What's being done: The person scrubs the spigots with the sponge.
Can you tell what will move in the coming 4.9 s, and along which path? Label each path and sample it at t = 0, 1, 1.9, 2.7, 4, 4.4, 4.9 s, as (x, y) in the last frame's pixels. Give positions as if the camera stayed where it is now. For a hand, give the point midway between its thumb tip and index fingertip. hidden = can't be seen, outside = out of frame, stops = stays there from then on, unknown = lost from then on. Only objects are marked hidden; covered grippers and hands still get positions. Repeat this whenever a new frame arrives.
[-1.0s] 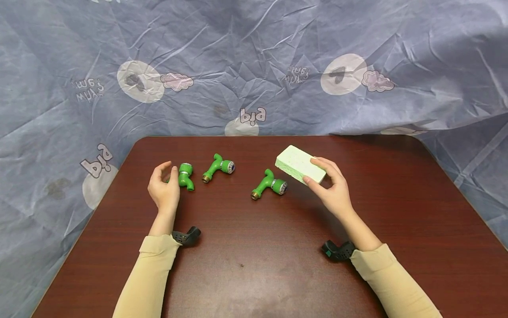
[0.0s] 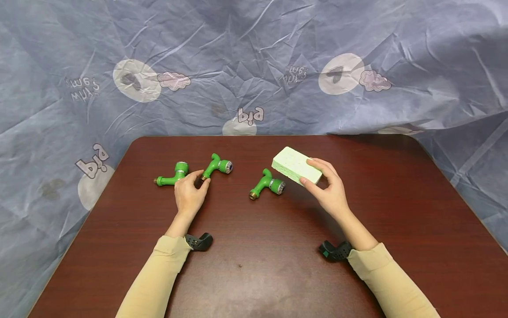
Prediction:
pale green sponge: (297, 166) (297, 167) (295, 167) (281, 175) (291, 168) (274, 183) (296, 168)
green spigot: (216, 166) (219, 170) (237, 179) (256, 184) (259, 178) (244, 179) (252, 173)
left hand: (212, 175) (216, 175) (230, 185) (247, 186) (244, 183) (244, 183) (239, 178)
right hand: (311, 171) (311, 171) (309, 172) (296, 183) (304, 177) (290, 191) (309, 174)

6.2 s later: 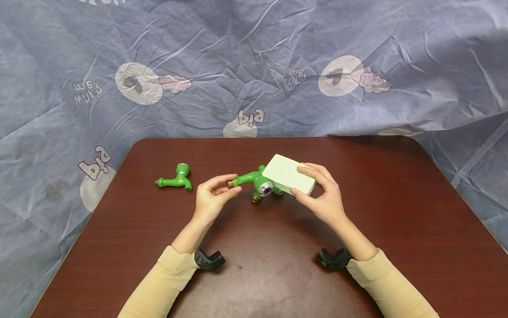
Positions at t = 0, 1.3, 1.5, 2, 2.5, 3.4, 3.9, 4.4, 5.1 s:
pale green sponge: hidden (298, 164) (294, 167) (297, 164) (294, 168) (289, 172) (280, 178) (280, 181) (272, 185)
green spigot: (257, 179) (260, 179) (264, 184) (267, 186) (260, 178) (253, 173) (249, 171) stops
left hand: (244, 183) (246, 185) (251, 190) (254, 192) (249, 186) (242, 183) (241, 180) (236, 179) (250, 187)

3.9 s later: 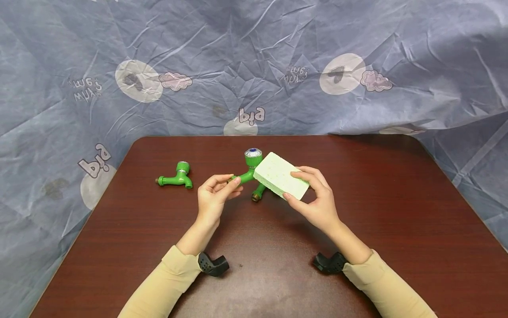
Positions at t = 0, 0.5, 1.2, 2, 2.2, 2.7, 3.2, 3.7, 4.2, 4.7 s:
pale green sponge: (281, 177) (281, 180) (273, 184) (276, 185) (278, 180) (280, 176) (277, 179) (276, 182) (280, 178) (272, 184)
green spigot: (250, 170) (248, 169) (250, 169) (250, 169) (250, 172) (256, 184) (256, 190) (252, 193) (252, 187) (247, 184)
left hand: (241, 179) (236, 178) (250, 186) (246, 182) (246, 180) (252, 186) (254, 187) (247, 182) (241, 177) (245, 184)
right hand: (295, 186) (294, 186) (284, 193) (290, 194) (292, 190) (291, 186) (288, 189) (288, 191) (291, 188) (285, 193)

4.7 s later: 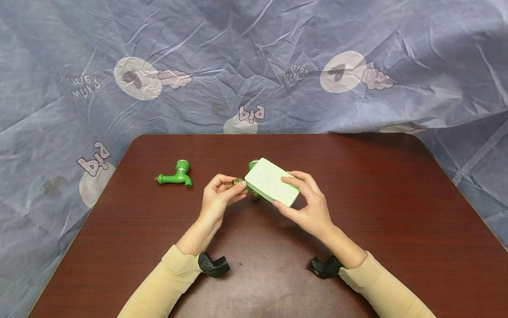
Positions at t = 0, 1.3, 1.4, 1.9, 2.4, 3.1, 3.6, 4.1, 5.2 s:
pale green sponge: (272, 183) (283, 178) (284, 179) (284, 178) (288, 172) (275, 178) (284, 170) (289, 168) (290, 170)
green spigot: (247, 183) (251, 171) (251, 172) (251, 171) (250, 170) (247, 179) (258, 178) (261, 178) (260, 174)
left hand: (245, 183) (237, 174) (241, 175) (242, 176) (242, 178) (249, 187) (253, 188) (254, 189) (247, 184)
right hand: (285, 191) (293, 184) (294, 183) (295, 183) (300, 180) (286, 191) (294, 182) (303, 175) (299, 177)

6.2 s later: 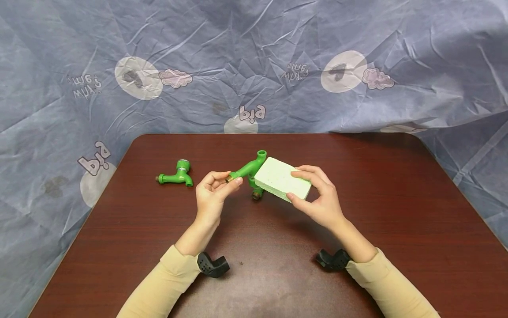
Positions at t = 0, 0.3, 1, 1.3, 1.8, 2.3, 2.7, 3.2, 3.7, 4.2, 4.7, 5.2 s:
pale green sponge: (283, 180) (278, 189) (280, 187) (281, 187) (285, 181) (286, 179) (288, 175) (292, 171) stops
green spigot: (252, 168) (252, 168) (248, 168) (247, 169) (243, 167) (229, 164) (222, 169) (223, 171) stops
green spigot: (257, 193) (257, 193) (257, 193) (257, 193) (257, 193) (257, 193) (257, 193) (257, 193) (257, 193) (257, 193) (257, 193) (274, 183)
left hand: (241, 178) (239, 177) (232, 171) (229, 172) (222, 169) (213, 166) (208, 170) (210, 173) (214, 174) (245, 179) (267, 189) (266, 187)
right hand: (297, 186) (294, 196) (294, 195) (297, 194) (299, 188) (299, 184) (302, 182) (305, 178) stops

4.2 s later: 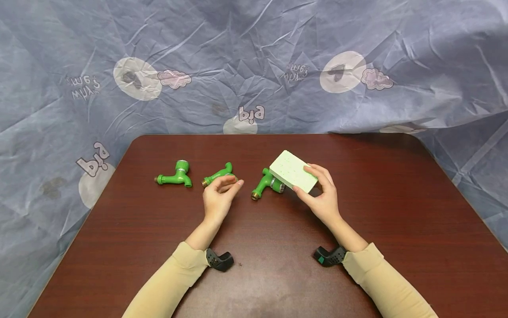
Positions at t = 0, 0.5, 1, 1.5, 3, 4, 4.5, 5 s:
pale green sponge: (294, 172) (294, 172) (293, 172) (293, 171) (280, 179) (295, 166) (284, 180) (297, 168)
green spigot: (268, 182) (268, 182) (268, 184) (264, 186) (253, 181) (265, 176) (254, 165) (260, 167)
left hand: (244, 180) (266, 190) (265, 188) (255, 181) (255, 180) (252, 176) (244, 170) (244, 171)
right hand: (305, 179) (306, 179) (306, 178) (306, 178) (294, 187) (307, 175) (299, 187) (310, 175)

